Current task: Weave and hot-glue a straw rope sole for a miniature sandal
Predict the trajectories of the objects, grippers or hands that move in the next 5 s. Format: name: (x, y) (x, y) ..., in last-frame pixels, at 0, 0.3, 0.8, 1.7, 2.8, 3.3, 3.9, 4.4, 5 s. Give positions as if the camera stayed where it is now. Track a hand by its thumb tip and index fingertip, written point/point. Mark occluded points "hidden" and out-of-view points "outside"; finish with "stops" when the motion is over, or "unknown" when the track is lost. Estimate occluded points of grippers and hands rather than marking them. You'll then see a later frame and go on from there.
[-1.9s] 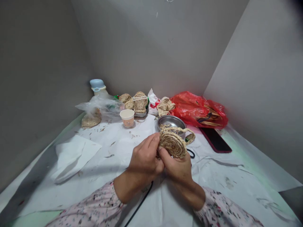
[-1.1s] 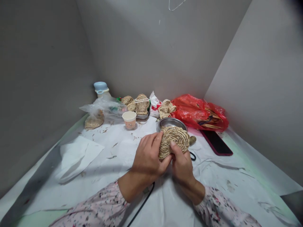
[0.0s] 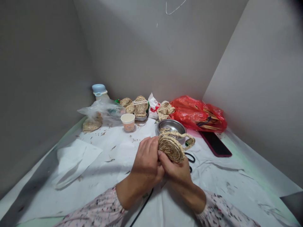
left hand: (159, 159)/(163, 141) (158, 159)/(163, 142) (160, 159)/(163, 143) (160, 158)/(164, 144) (160, 158)/(164, 143) (160, 160)/(163, 143) (160, 158)/(164, 144) (160, 159)/(163, 144) (160, 158)/(164, 150)

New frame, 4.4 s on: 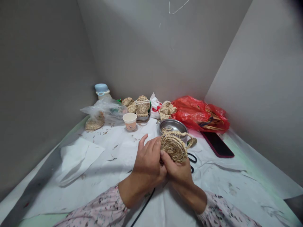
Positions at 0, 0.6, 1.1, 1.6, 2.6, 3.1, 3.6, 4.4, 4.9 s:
woven straw rope sole: (172, 148) (172, 149) (172, 148) (172, 149) (171, 145) (174, 140) (166, 135) (165, 135) (167, 133)
left hand: (162, 158)/(165, 143) (162, 158)/(166, 149) (162, 158)/(166, 151) (162, 158)/(166, 152) (163, 156)/(164, 142) (161, 143)/(162, 143) (158, 138)/(157, 140) (164, 141)/(161, 142) (169, 147)/(165, 142)
right hand: (162, 152)/(158, 153) (162, 152)/(158, 154) (163, 153)/(159, 154) (162, 152)/(158, 154) (161, 150)/(158, 147) (173, 138)/(169, 134) (167, 141)/(164, 142) (170, 141)/(170, 151) (173, 139)/(172, 150)

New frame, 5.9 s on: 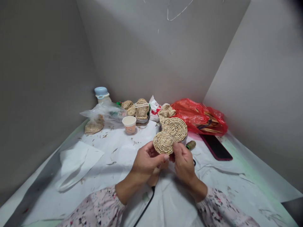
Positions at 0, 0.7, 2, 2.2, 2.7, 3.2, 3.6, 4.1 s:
woven straw rope sole: (170, 136) (172, 134) (164, 141) (167, 143) (169, 148) (169, 151) (171, 154) (171, 154)
left hand: (170, 156)/(165, 145) (165, 149)/(162, 144) (162, 152)/(161, 147) (163, 158)/(161, 144) (161, 161)/(163, 148) (160, 163)/(164, 146) stops
right hand: (175, 142)/(172, 154) (176, 142)/(174, 153) (167, 147)/(163, 150) (163, 150)/(159, 151) (159, 153)/(157, 155) (159, 154)/(156, 154) (161, 156)/(158, 159) (160, 156)/(157, 155)

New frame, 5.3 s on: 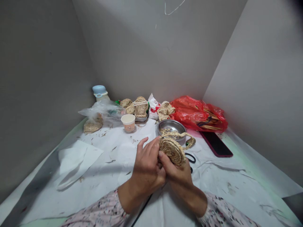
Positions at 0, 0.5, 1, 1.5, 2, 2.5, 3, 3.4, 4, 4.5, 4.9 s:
woven straw rope sole: (170, 151) (171, 151) (171, 151) (171, 151) (169, 149) (169, 151) (169, 150) (168, 149) (176, 136) (172, 141) (166, 138)
left hand: (160, 162)/(166, 145) (160, 163)/(166, 145) (160, 163)/(165, 147) (160, 163)/(166, 146) (161, 161)/(162, 140) (159, 162)/(162, 143) (159, 162)/(163, 145) (159, 160)/(163, 152) (161, 145)/(164, 144) (172, 150)/(168, 149) (167, 147)/(165, 146)
right hand: (161, 153)/(157, 156) (160, 153)/(157, 155) (160, 153)/(157, 156) (160, 153)/(157, 155) (160, 152)/(156, 153) (158, 155)/(156, 156) (159, 154)/(156, 155) (159, 153)/(156, 155) (170, 139)/(167, 134) (175, 137)/(168, 140) (175, 136)/(174, 147)

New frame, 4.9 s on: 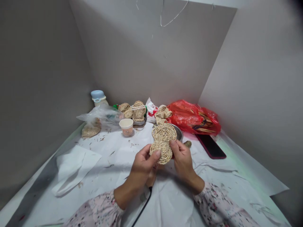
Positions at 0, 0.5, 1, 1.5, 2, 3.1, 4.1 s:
left hand: (164, 152)/(162, 151) (169, 162)/(165, 153) (170, 161)/(165, 155) (165, 153)/(166, 154) (163, 151)/(163, 151) (171, 162)/(172, 158) (176, 170)/(172, 156)
right hand: (171, 141)/(170, 151) (175, 140)/(174, 152) (172, 143)/(170, 152) (170, 145)/(167, 153) (167, 150)/(164, 150) (179, 137)/(175, 143) (179, 137)/(172, 143)

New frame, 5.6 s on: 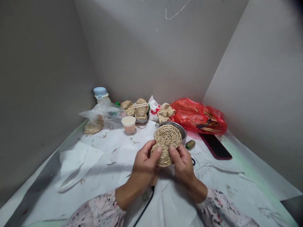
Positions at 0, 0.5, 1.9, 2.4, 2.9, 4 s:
woven straw rope sole: (166, 144) (167, 147) (169, 148) (169, 151) (171, 153) (169, 147)
left hand: (164, 147)/(163, 144) (160, 149)/(161, 157) (161, 162)/(161, 142) (160, 162)/(163, 139) (160, 164)/(165, 142) (162, 147)/(168, 145)
right hand: (171, 147)/(166, 146) (168, 149)/(165, 145) (160, 153)/(156, 155) (160, 154)/(156, 151) (161, 155)/(157, 154) (163, 153)/(159, 146)

